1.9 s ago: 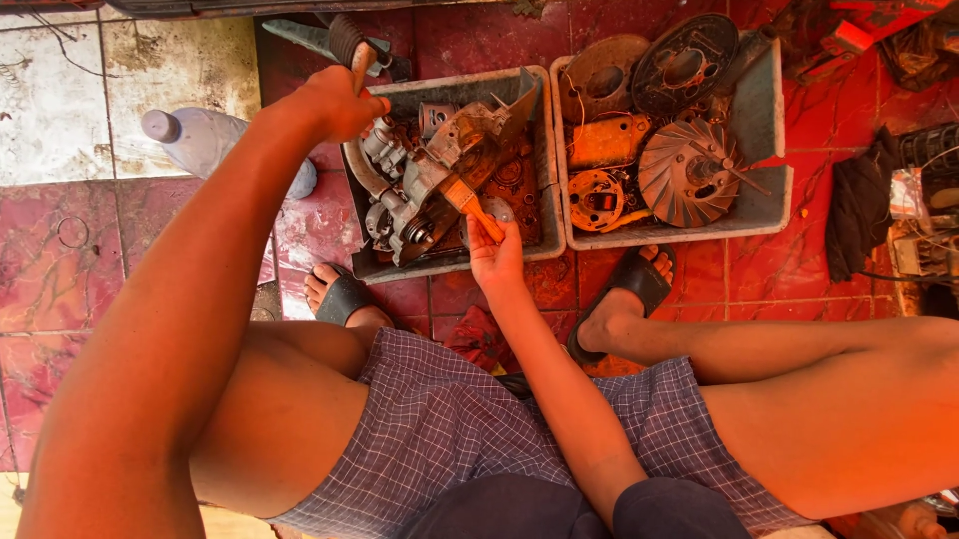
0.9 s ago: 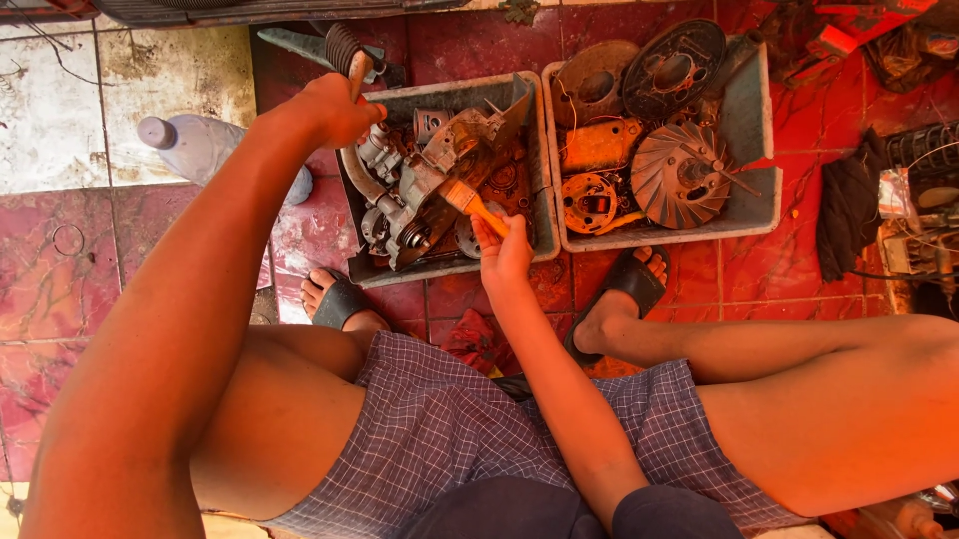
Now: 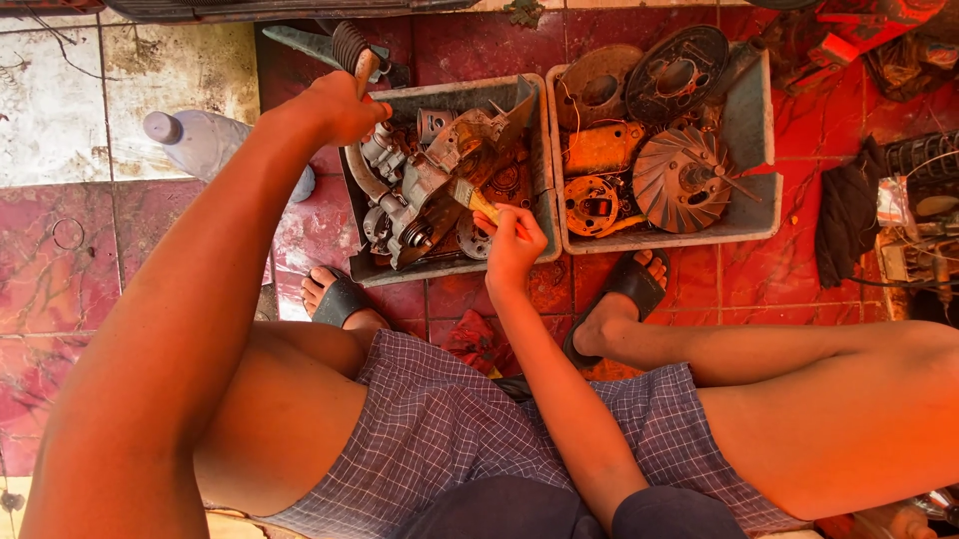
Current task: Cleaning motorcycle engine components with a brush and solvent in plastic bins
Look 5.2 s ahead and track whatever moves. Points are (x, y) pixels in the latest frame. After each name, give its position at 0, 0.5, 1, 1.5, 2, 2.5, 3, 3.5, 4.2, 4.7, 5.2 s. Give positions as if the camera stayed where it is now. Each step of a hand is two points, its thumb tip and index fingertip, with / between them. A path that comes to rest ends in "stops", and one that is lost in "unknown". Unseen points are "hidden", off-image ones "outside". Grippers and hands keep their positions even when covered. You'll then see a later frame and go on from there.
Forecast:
orange-handled paintbrush: (484, 207) (476, 209) (474, 216) (457, 223) (467, 215) (465, 221) (455, 214) (460, 212) (468, 218) (462, 215) (461, 213)
left hand: (390, 107)/(361, 104) (389, 107)/(365, 73) (391, 106)/(365, 102) (393, 107)/(365, 119) (397, 108)/(368, 115) (399, 110)/(367, 119) (396, 109)/(371, 85) stops
right hand: (501, 213)/(490, 210) (493, 216)/(482, 213) (492, 215)/(483, 214) (470, 221)/(462, 222) (478, 213)/(470, 215) (477, 222)/(470, 225) (468, 214)/(464, 224) (472, 215)/(463, 209) stops

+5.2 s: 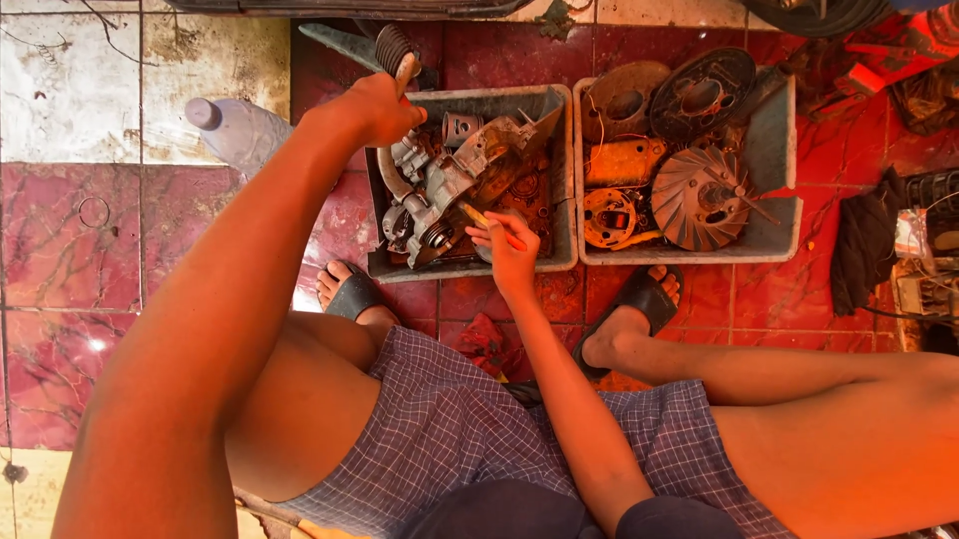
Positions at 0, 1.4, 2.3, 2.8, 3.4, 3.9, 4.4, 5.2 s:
left hand: (426, 114)/(402, 96) (428, 115)/(404, 114) (431, 119)/(409, 94) (428, 117)/(410, 60) (429, 117)/(403, 126) (425, 117)/(404, 90) (428, 119)/(402, 128) (428, 120)/(401, 129)
right hand: (492, 221)/(482, 218) (491, 223)/(483, 220) (482, 226)/(477, 221) (487, 223)/(482, 220) (483, 228)/(477, 221) (481, 232)/(479, 223) (479, 238)/(480, 230) (502, 226)/(495, 229)

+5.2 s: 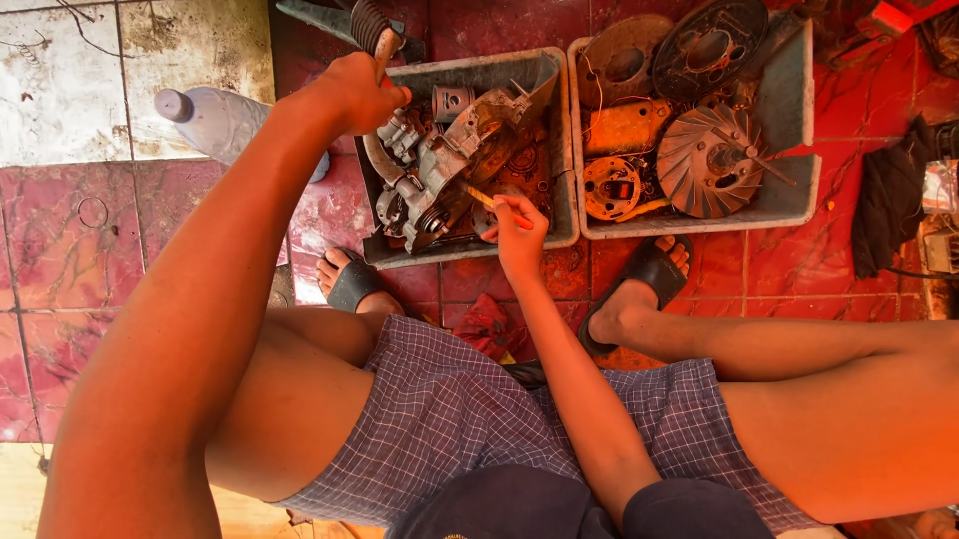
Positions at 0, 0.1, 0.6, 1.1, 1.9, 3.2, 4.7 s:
orange-handled paintbrush: (485, 201) (491, 215) (487, 205) (488, 209) (488, 209) (449, 234) (432, 243)
left hand: (411, 96)/(384, 107) (409, 96)/(380, 108) (405, 96)/(381, 60) (407, 96)/(380, 110) (406, 98)/(379, 59) (399, 68)/(353, 62) (384, 55)/(345, 20)
right hand: (498, 204)/(491, 208) (499, 210)/(493, 211) (496, 208)/(491, 207) (497, 209)/(492, 209) (499, 211)/(493, 210) (454, 236)/(450, 236) (433, 247)/(431, 241)

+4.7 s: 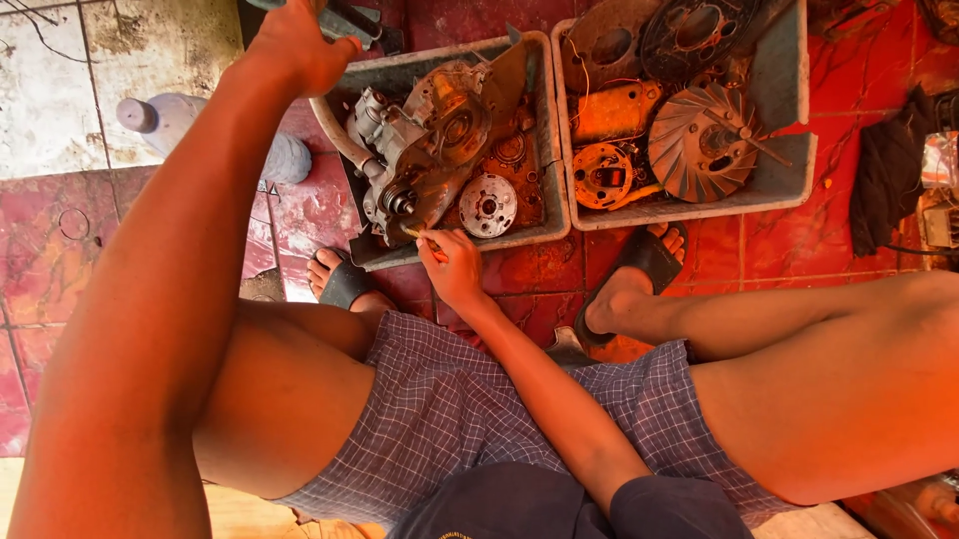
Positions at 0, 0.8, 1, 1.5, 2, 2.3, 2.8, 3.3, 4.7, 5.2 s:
orange-handled paintbrush: (420, 237) (423, 241) (417, 237) (423, 231) (457, 221) (420, 240) (429, 231) (437, 229) (450, 217) (460, 206)
right hand: (420, 241)/(419, 234) (423, 242)/(423, 238) (421, 237)/(418, 230) (429, 231)/(426, 226) (465, 217)/(462, 210) (435, 238)/(430, 234) (447, 230)/(437, 225) (454, 227)/(445, 223) (459, 220)/(451, 213) (471, 214)/(461, 207)

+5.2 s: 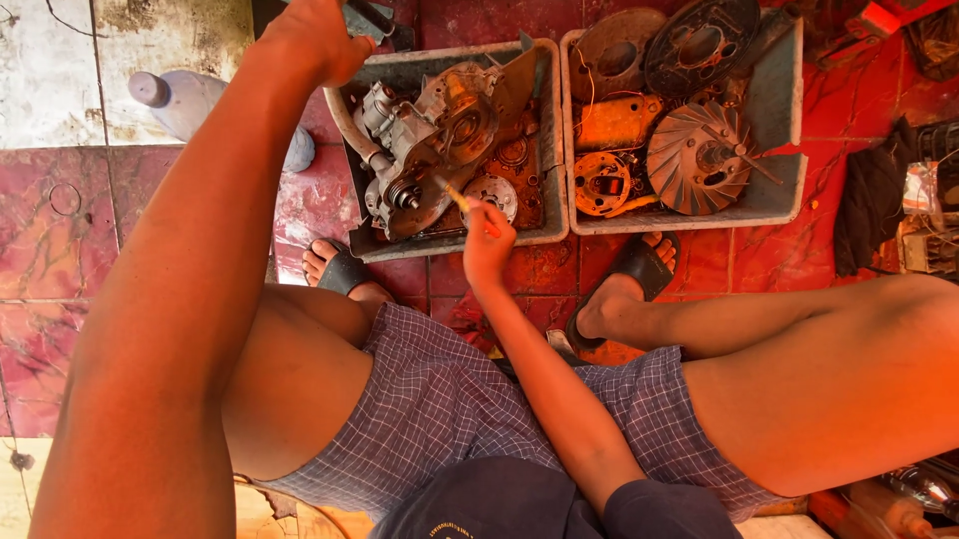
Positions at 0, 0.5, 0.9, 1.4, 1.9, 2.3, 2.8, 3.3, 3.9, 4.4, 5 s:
orange-handled paintbrush: (462, 202) (460, 214) (448, 224) (451, 214) (454, 210) (429, 230) (430, 223) (428, 223) (435, 214) stops
left hand: (374, 47)/(334, 10) (378, 46)/(332, 14) (384, 46)/(337, 30) (382, 40)/(343, 41) (382, 44)/(339, 32) (382, 47)/(337, 30) (384, 44)/(345, 38) (380, 47)/outside (385, 48)/outside stops
right hand: (472, 211)/(463, 203) (469, 216)/(459, 208) (458, 223)/(447, 217) (463, 211)/(451, 207) (466, 206)/(454, 207) (440, 227)/(431, 226) (435, 222)/(430, 223) (437, 218)/(431, 216) stops

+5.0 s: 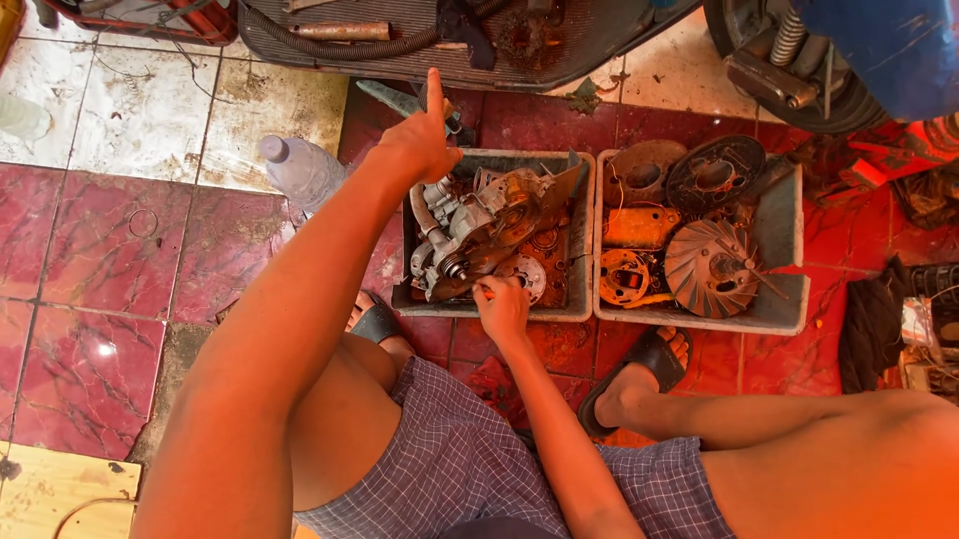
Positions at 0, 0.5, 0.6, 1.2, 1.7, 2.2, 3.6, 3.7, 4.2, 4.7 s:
orange-handled paintbrush: (478, 287) (459, 292) (477, 285) (476, 287) (460, 291) (475, 291) (471, 294) (474, 295) (524, 300) (777, 305)
metal engine crankcase with hose: (479, 219) (480, 216) (480, 217) (480, 219) (480, 214) (478, 216) (477, 219) (477, 223) (486, 228) (503, 227)
left hand: (461, 151)/(431, 69) (460, 150)/(432, 70) (462, 151)/(433, 71) (461, 152)/(433, 71) (461, 151)/(432, 70) (461, 153)/(433, 72) (455, 101)/(428, 83) (461, 105)/(439, 111) (481, 118)/(456, 125) (522, 153)/(494, 149)
right hand: (474, 285)/(473, 284) (463, 289)/(461, 288) (472, 285)/(472, 284) (474, 284)/(474, 283) (462, 287)/(460, 288) (473, 288)/(470, 292) (478, 292)/(472, 292) (483, 292)/(474, 291) (535, 296)/(525, 293) (789, 306)/(779, 288)

